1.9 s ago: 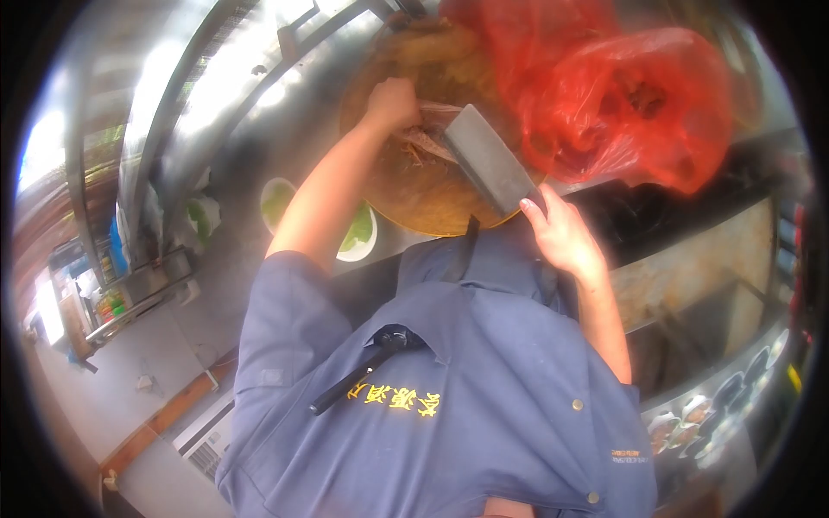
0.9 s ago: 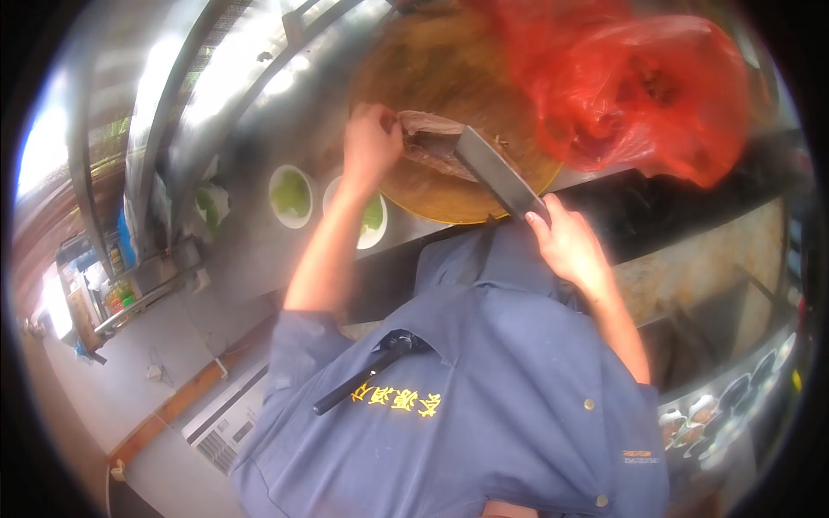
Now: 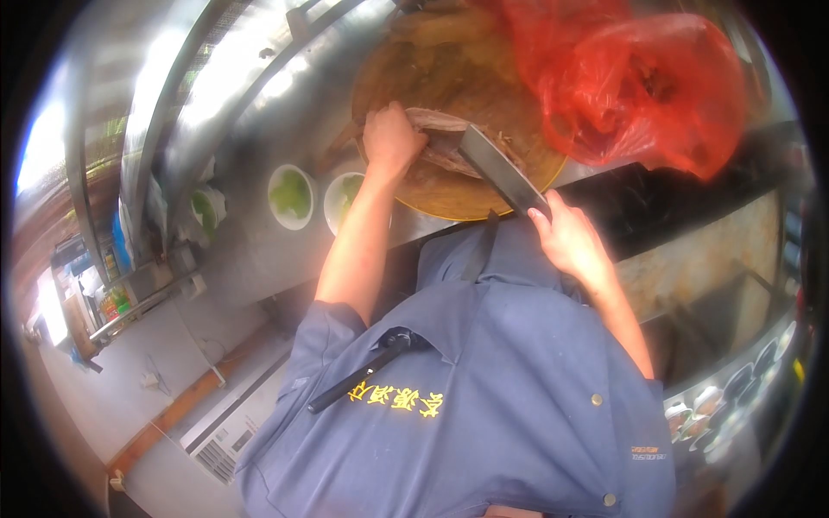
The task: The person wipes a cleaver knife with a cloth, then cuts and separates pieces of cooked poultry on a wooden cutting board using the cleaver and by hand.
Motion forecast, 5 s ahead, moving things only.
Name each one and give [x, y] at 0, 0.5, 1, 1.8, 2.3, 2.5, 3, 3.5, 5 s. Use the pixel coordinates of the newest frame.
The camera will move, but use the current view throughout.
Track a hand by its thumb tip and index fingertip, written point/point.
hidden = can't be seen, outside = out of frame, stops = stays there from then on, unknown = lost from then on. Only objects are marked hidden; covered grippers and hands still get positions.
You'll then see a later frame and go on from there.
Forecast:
steel cleaver: [501, 170] [502, 172] [498, 172] [500, 174] [499, 171] [503, 173] [521, 181] [497, 167] [504, 174]
cooked poultry half: [440, 140] [434, 141] [429, 141] [433, 142] [430, 141] [436, 142] [401, 140] [422, 142] [415, 130]
left hand: [415, 136]/[400, 120] [397, 126]/[395, 115] [382, 123]/[377, 112] [390, 130]/[398, 121] [371, 126]/[379, 120] [397, 116]/[409, 108] [626, 88]/[612, 52] [414, 143]/[389, 133] [609, 94]/[606, 72]

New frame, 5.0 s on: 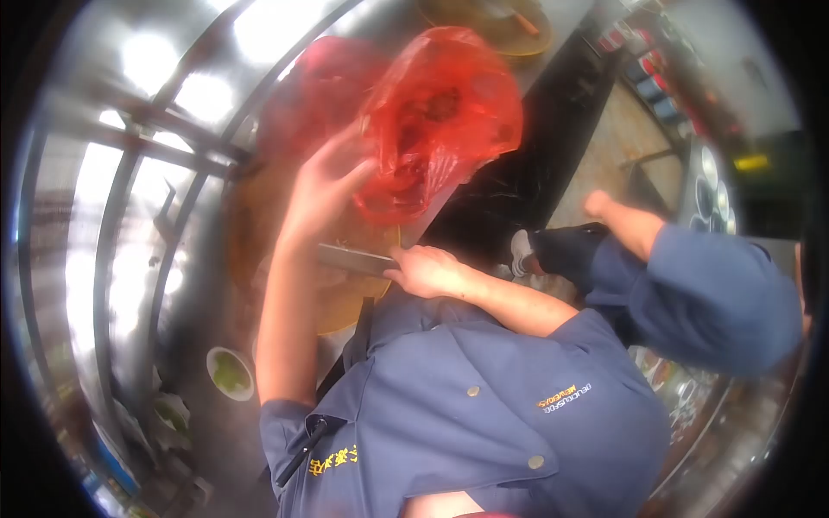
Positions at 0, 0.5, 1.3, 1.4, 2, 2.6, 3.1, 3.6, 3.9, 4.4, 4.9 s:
steel cleaver: [354, 260] [369, 232] [377, 226] [376, 228] [377, 216] [371, 238] [332, 283] [471, 187] [410, 217] [353, 260] [366, 253]
cooked poultry half: [266, 269] [303, 278] [294, 261] [294, 261] [275, 220] [270, 215] [270, 215] [270, 215] [270, 215] [269, 210] [306, 248]
left hand: [365, 164]/[362, 147] [289, 279]/[281, 258] [340, 307]/[335, 286] [325, 304]/[318, 290] [253, 236]/[241, 231] [321, 262]/[293, 247] [319, 265]/[290, 260] [359, 113]/[359, 88] [243, 217]/[235, 207] [247, 220]/[248, 214] [297, 269]/[283, 247]
right hand: [390, 274]/[402, 264] [410, 255]/[419, 242] [410, 248]/[419, 233] [410, 248]/[418, 233] [408, 237]/[414, 241] [396, 266]/[403, 273] [366, 308]/[381, 301] [500, 253]/[503, 235] [462, 264]/[467, 254] [388, 282]/[400, 272] [396, 271]/[397, 246]

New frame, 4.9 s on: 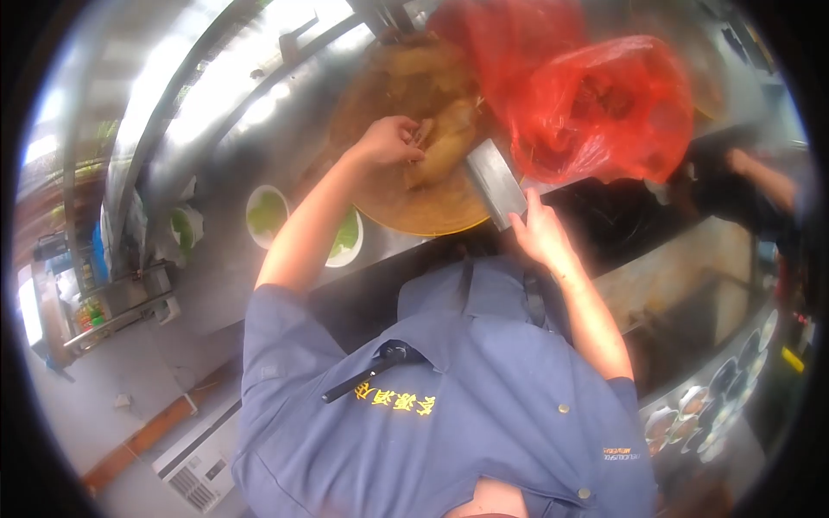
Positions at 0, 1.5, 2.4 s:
steel cleaver: [496, 183] [440, 132] hidden
cooked poultry half: [442, 142] [459, 116] [439, 120]
left hand: [420, 156]/[416, 129] [433, 158]/[423, 146] [421, 141]/[404, 132]
right hand: [514, 216]/[527, 195] [458, 165]/[471, 147] [438, 169]/[445, 152]

